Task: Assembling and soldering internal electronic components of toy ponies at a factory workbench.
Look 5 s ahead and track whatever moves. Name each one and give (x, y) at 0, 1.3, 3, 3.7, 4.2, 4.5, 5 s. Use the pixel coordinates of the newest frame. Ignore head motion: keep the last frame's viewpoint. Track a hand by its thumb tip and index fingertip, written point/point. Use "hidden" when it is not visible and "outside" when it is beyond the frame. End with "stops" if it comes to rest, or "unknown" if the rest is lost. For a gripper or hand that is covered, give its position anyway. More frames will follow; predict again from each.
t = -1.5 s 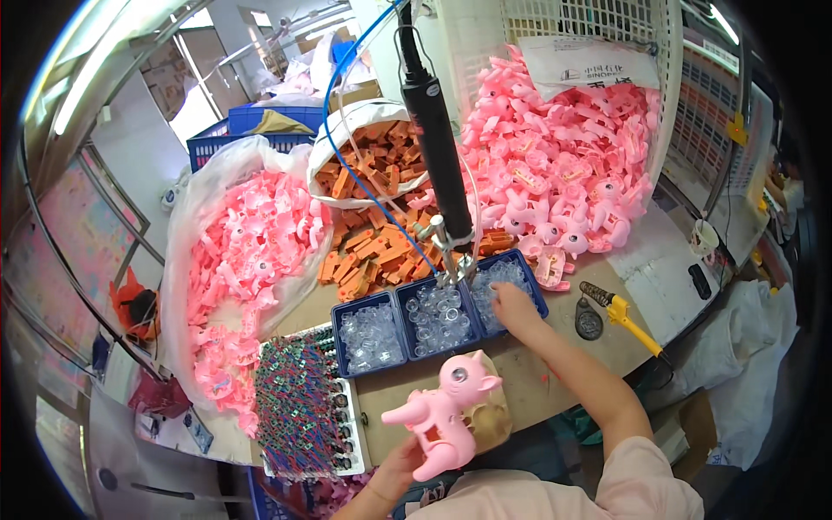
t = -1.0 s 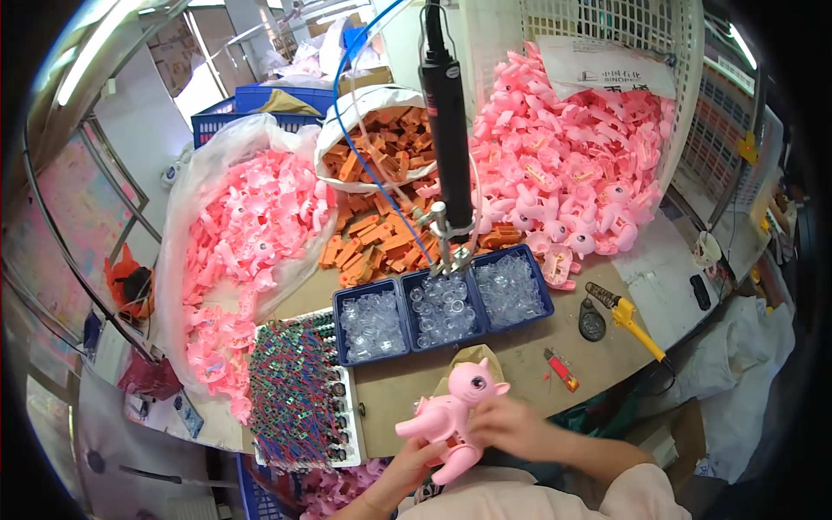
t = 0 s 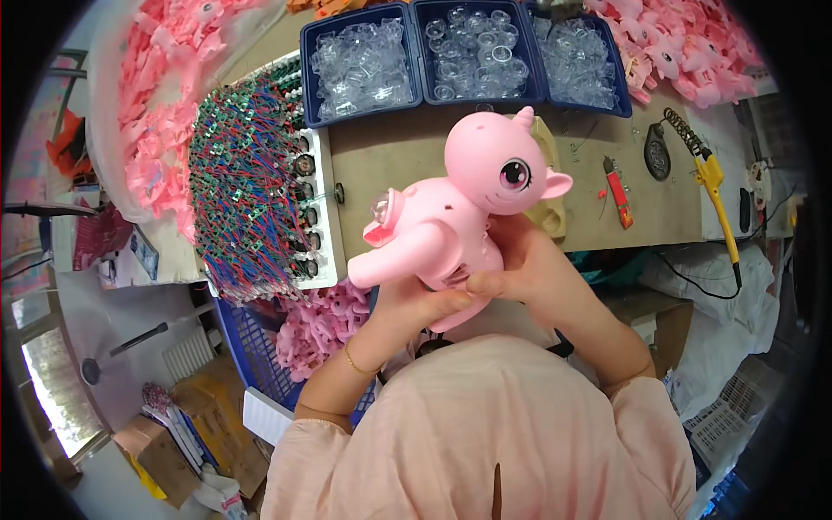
assembled pink toy pony: (455, 218) (477, 272) hidden hidden hidden hidden hidden
left hand: (469, 296)/(444, 220) (437, 309)/(420, 237) (188, 139)/(200, 125) outside outside outside outside
right hand: (468, 276)/(461, 203) (640, 190)/(584, 150) (527, 201)/(530, 195) (527, 232)/(527, 223) (528, 236)/(530, 229) (519, 233)/(521, 226) (514, 229)/(518, 223)

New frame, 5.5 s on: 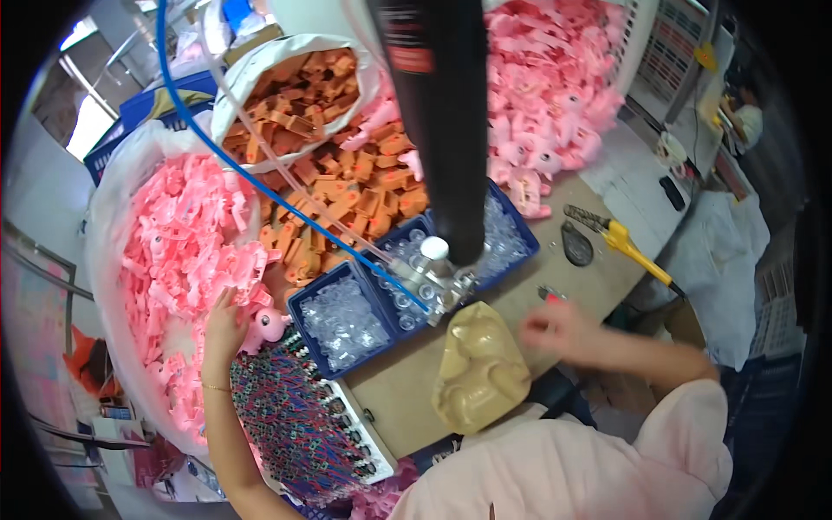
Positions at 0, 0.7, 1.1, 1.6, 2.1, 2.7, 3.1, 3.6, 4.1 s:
hollow pink pony shell half: hidden hidden (529, 128) (550, 355) (477, 367) (478, 359) stops
orange motor gearbox: hidden hidden hidden hidden (366, 400) (467, 420) (465, 415) (467, 397) (476, 400)
left hand: (243, 317)/(242, 311) (434, 457)/(429, 412) (395, 402)/(393, 383) (321, 221)/(318, 223) (346, 423)/(349, 397) (472, 434)/(484, 404) (467, 422)/(452, 399) (473, 411)/(451, 390) (465, 419)/(458, 386)
right hand: (523, 336)/(525, 335) (479, 108)/(483, 82) (547, 99)/(529, 93) (568, 348)/(551, 330) (493, 415)/(467, 380) (488, 423)/(464, 366) (506, 401)/(487, 378) (490, 374)/(493, 369) (506, 375)/(498, 354)

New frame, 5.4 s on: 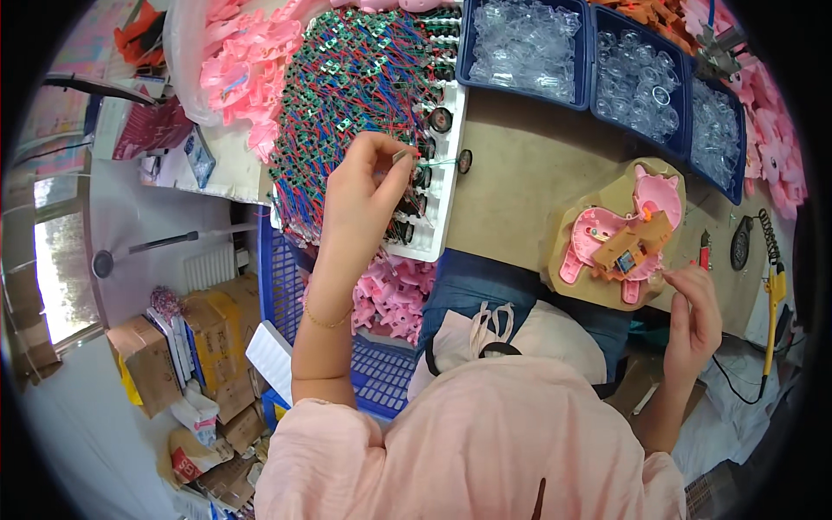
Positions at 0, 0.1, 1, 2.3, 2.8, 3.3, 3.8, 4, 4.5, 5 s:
wire harness with circuit board and speaker: (413, 162) (434, 168) (616, 241) (609, 236) (600, 262) (592, 294) (557, 278) (549, 213) (570, 207) (568, 193)
left hand: (413, 163)/(402, 162) (410, 167)/(409, 152) (572, 241)/(568, 206) (592, 259)/(586, 209) (561, 276)/(586, 261) (565, 304)/(592, 289) (547, 324)/(548, 310) (553, 219)/(551, 209) (570, 223)/(568, 210) (583, 191)/(578, 177)
right hand: (678, 295)/(672, 278) (672, 291)/(666, 274) (645, 246)/(632, 234) (624, 237)/(627, 219) (642, 240)/(644, 225) (594, 280)/(585, 275) (549, 219)/(544, 205) (609, 195)/(602, 185) (591, 218)/(595, 214) (608, 190)/(600, 181)

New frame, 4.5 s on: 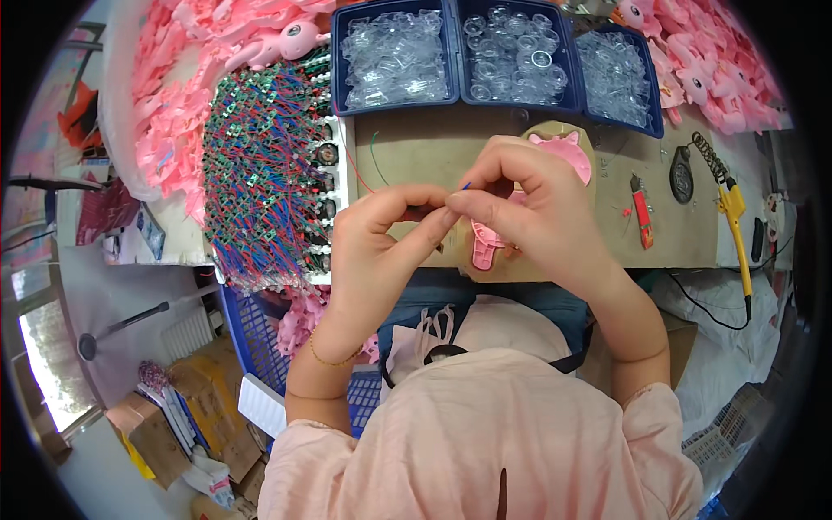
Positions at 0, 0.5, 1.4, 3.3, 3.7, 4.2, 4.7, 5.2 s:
wire harness with circuit board and speaker: (442, 201) (429, 190) (444, 203) (466, 228) (467, 224) (467, 223) (462, 220) (462, 229)
yellow soldering iron: (732, 208) (732, 208) (732, 208) (600, 336) (594, 328) (595, 336) (639, 324) (623, 314)
left hand: (449, 215)/(446, 203) (443, 183)/(442, 171) (452, 236)/(454, 225) (510, 255)/(511, 246) (508, 252)/(507, 243) (509, 254)/(508, 248) (500, 263)/(514, 241) (512, 248)/(511, 236)
right hand: (461, 205)/(468, 199) (464, 173)/(460, 167) (686, 250)/(685, 241) (586, 386)/(629, 354) (578, 376)/(613, 346) (577, 376)/(602, 346) (620, 389)/(679, 343) (621, 387)/(654, 326)

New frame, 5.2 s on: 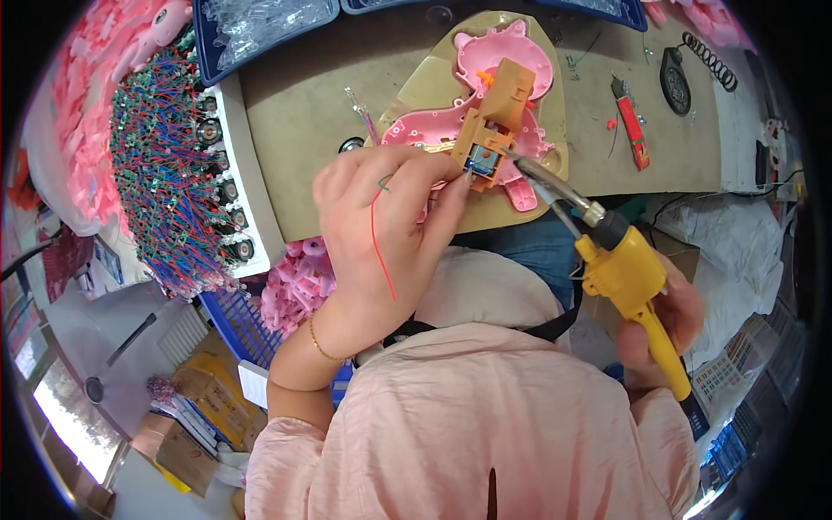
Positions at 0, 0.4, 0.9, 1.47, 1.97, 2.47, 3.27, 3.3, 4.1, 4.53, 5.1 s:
wire harness with circuit board and speaker: (380, 175) (386, 166) (389, 163) (386, 186) (378, 158) (398, 169) (382, 155) (384, 155) (382, 155) (380, 153) (356, 144)
yellow soldering iron: (624, 273) (604, 275) (592, 290) (642, 252) (656, 244) (626, 156) (652, 220) (649, 230) (590, 288) (595, 292) (677, 232)
left hand: (454, 188)/(449, 173) (451, 189)/(449, 176) (451, 185)/(447, 173) (377, 163)/(361, 105) (405, 164)/(416, 135) (491, 229)/(503, 212) (466, 198)/(472, 183) (466, 198)/(472, 183) (466, 199)/(467, 184) (465, 199)/(465, 186) (402, 180)/(408, 133)
right hand: (622, 367)/(667, 290) (595, 338)/(651, 292) (589, 337)/(607, 260) (638, 348)/(685, 272) (660, 311)/(690, 249) (552, 243)/(592, 211) (636, 289)/(681, 224) (645, 305)/(682, 230) (576, 347)/(619, 318) (575, 357)/(628, 311) (684, 286)/(700, 235)

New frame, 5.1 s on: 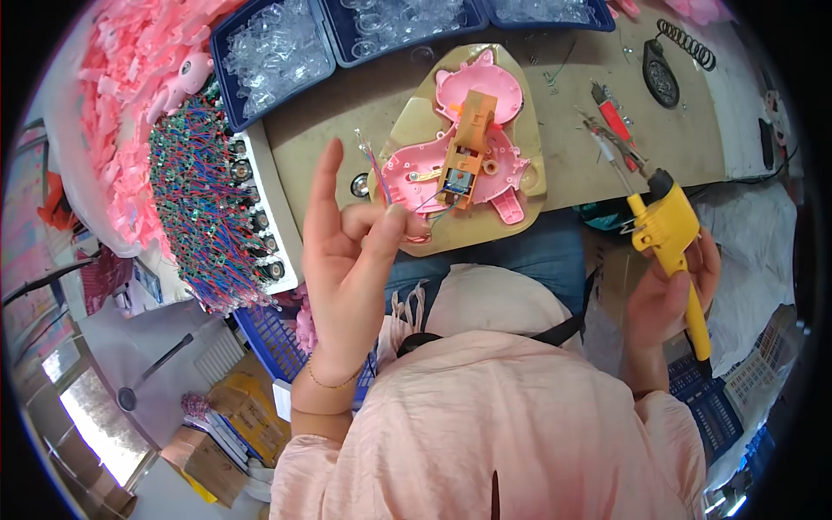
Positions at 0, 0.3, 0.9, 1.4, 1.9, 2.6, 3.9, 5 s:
orange motor gearbox: (467, 149) (477, 115) (436, 160) (440, 156) (438, 159) (438, 164) (498, 161) (450, 213)
wire harness with circuit board and speaker: (387, 195) (387, 195) (387, 195) (387, 195) (387, 195) hidden (427, 182) (389, 188)
yellow soldering iron: (667, 226) (687, 224) (636, 264) (598, 275) (592, 289) (650, 226) (701, 92) (701, 92)
left hand: (385, 209)/(389, 171) (486, 160)/(482, 151) (458, 196)/(449, 196) (461, 197)/(452, 199) (451, 196)/(440, 197) (451, 196)/(441, 198) (434, 194)/(432, 162) (393, 202)/(391, 173)
right hand: (679, 280)/(694, 226) (706, 268)/(717, 227) (642, 345)/(681, 263) (597, 335)/(636, 283) (589, 329)/(580, 268) (657, 283)/(692, 227) (522, 127)/(524, 114) (425, 191)/(408, 171)

